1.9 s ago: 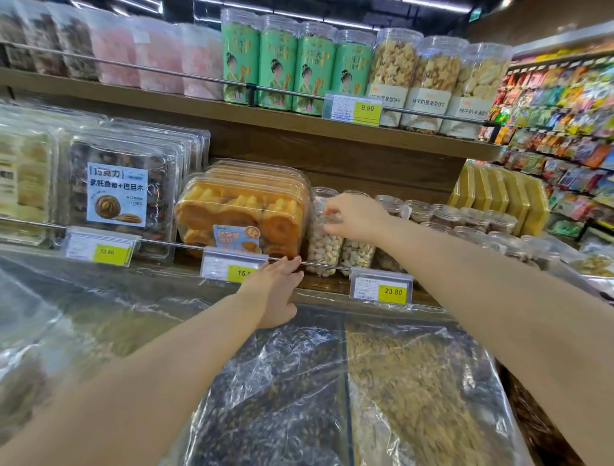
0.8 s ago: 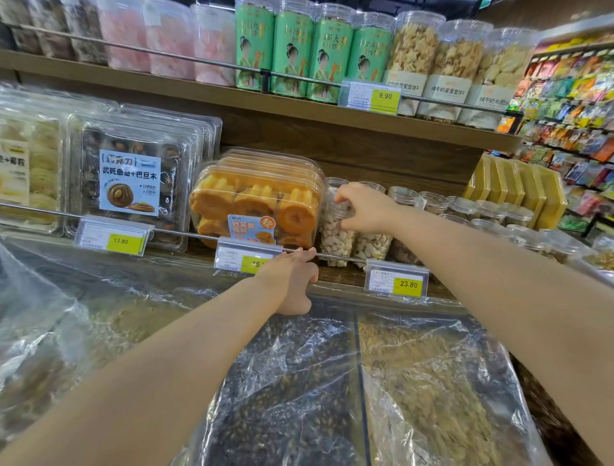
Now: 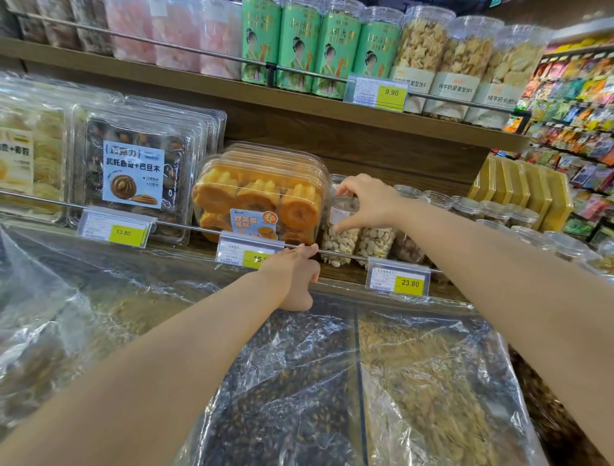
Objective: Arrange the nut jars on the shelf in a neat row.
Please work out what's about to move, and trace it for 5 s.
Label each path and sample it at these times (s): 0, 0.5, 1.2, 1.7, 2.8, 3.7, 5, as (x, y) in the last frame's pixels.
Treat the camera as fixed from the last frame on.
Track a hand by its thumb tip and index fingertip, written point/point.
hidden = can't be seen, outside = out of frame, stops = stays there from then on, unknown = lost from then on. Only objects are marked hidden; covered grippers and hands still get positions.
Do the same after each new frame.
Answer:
clear jar of pistachios: (340, 235) (340, 235) (340, 241) (343, 248) stops
left hand: (304, 291)/(316, 276) (308, 282)/(318, 264) (351, 226)/(356, 214) (406, 223)/(398, 209) (402, 220)/(399, 212) (404, 223)/(400, 208) (401, 221)/(402, 207)
right hand: (332, 225)/(335, 193) (339, 225)/(338, 187) (384, 220)/(374, 207) (435, 187)/(431, 176) (400, 202)/(399, 193) (405, 187)/(400, 177) (419, 235)/(409, 209)

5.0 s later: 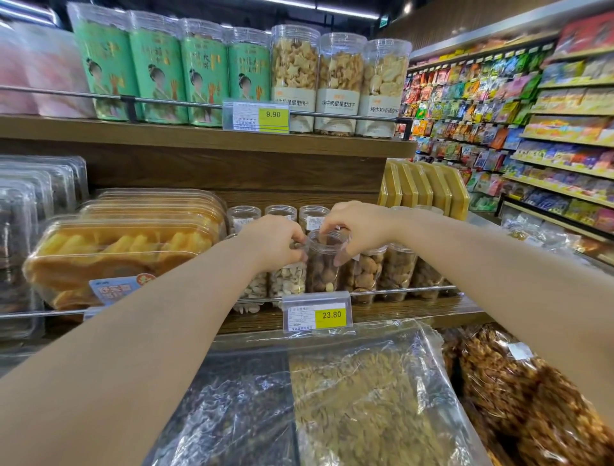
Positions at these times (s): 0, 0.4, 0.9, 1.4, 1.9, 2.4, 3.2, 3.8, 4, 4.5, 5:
left hand: (306, 250)/(307, 234) (308, 252)/(306, 234) (330, 244)/(326, 218) (340, 247)/(335, 233) (338, 250)/(335, 233) (339, 250)/(333, 233) (336, 249)/(333, 233) (359, 247)/(352, 216) (379, 248)/(375, 231) stops
right hand: (328, 262)/(317, 233) (324, 256)/(322, 231) (357, 211)/(354, 192) (331, 218)/(349, 219) (336, 224)/(338, 209) (350, 209)/(353, 212) (349, 256)/(353, 222) (378, 215)/(371, 193) (386, 209)/(375, 197) (365, 225)/(367, 209) (371, 226)/(370, 210)

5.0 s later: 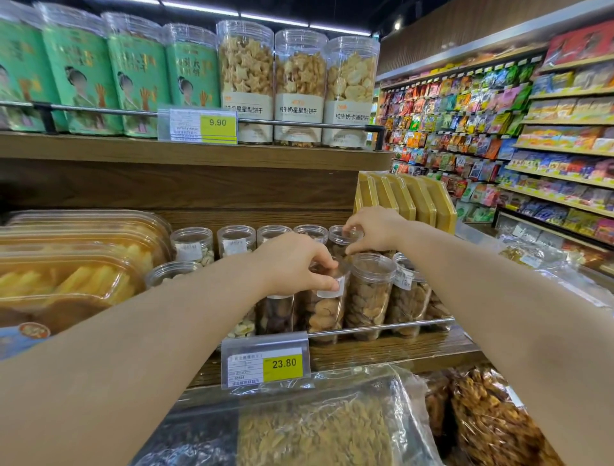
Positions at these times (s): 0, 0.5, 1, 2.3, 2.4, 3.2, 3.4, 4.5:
left hand: (340, 282)/(339, 262) (340, 283)/(339, 263) (340, 283)/(339, 261) (341, 282)/(339, 262) (345, 284)/(339, 267) (371, 278)/(374, 261) stops
right hand: (342, 248)/(343, 230) (352, 247)/(342, 227) (362, 247)/(344, 231) (367, 293)/(360, 251) (374, 295)/(362, 245) (378, 244)/(370, 225) (362, 239)/(370, 228) (366, 235)/(371, 234)

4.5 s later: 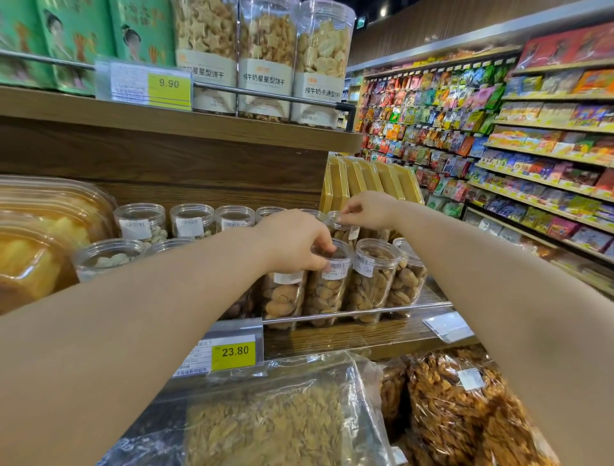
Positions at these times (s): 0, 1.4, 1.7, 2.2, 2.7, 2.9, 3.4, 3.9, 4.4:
clear jar of in-shell almonds: hidden (390, 222) (390, 222) (390, 222) (379, 228) stops
left hand: (332, 264)/(337, 247) (344, 263)/(337, 249) (344, 264)/(338, 248) (371, 257)/(357, 236) (380, 259)/(377, 251) stops
right hand: (333, 220)/(339, 219) (376, 262)/(363, 248) (367, 274)/(360, 239) (399, 220)/(392, 204) (375, 219)/(372, 207) (363, 218)/(372, 218) (368, 217)/(374, 220) (370, 213)/(384, 227) (422, 263)/(394, 241)

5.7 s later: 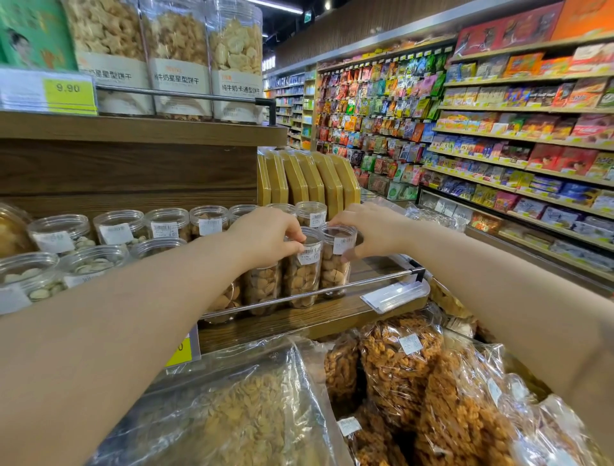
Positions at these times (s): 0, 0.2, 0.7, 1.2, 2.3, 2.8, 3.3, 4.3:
clear jar of pistachios: (26, 284) (26, 284) (26, 284) (36, 313) (59, 280) stops
clear jar of pistachios: (94, 265) (94, 265) (94, 265) (97, 300) (109, 273) (116, 268) stops
clear jar of dark round nuts: (157, 250) (157, 250) (157, 250) hidden hidden (157, 279) (158, 273) (166, 259)
clear jar of pecans: (223, 300) (223, 300) (223, 300) hidden hidden (201, 285) (205, 274) (210, 248)
clear jar of almonds: (302, 270) (303, 268) (249, 256) (249, 256) (249, 256) (249, 256) (249, 256) (298, 277)
left hand: (306, 243)/(306, 235) (304, 246)/(309, 231) (114, 317)/(134, 268) outside/(23, 261) (50, 294)/(71, 241) (160, 319)/(170, 254) (167, 296)/(167, 237) (244, 307)/(250, 252)
right hand: (338, 260)/(328, 223) (336, 256)/(328, 212) (209, 266)/(204, 226) (95, 307)/(64, 264) (102, 282)/(91, 238) (210, 320)/(206, 261) (215, 289)/(204, 240) (294, 274)/(290, 225)

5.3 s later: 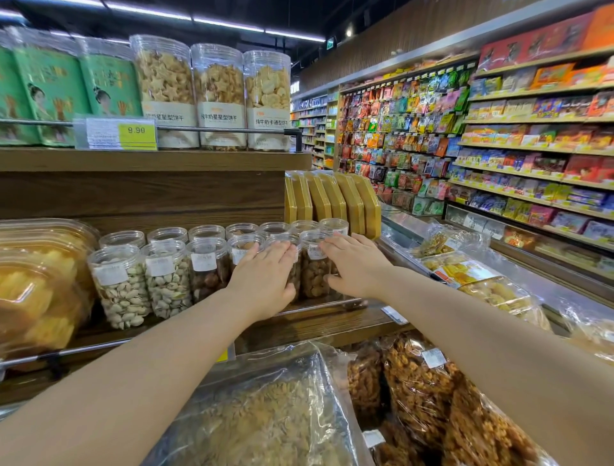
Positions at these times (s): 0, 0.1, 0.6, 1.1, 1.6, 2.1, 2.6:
clear jar of in-shell almonds: hidden hidden (354, 273) (356, 267) (345, 259) (345, 259) (349, 240)
left hand: (295, 277)/(297, 237) (295, 276)/(296, 235) (323, 282)/(323, 242) (324, 279)/(328, 252) (319, 271)/(327, 251) (276, 272)/(286, 240) (242, 283)/(243, 241)
right hand: (323, 271)/(318, 234) (322, 269)/(317, 233) (356, 263)/(350, 227) (369, 265)/(357, 235) (359, 257)/(348, 230) (360, 257)/(347, 228) (320, 266)/(309, 234)

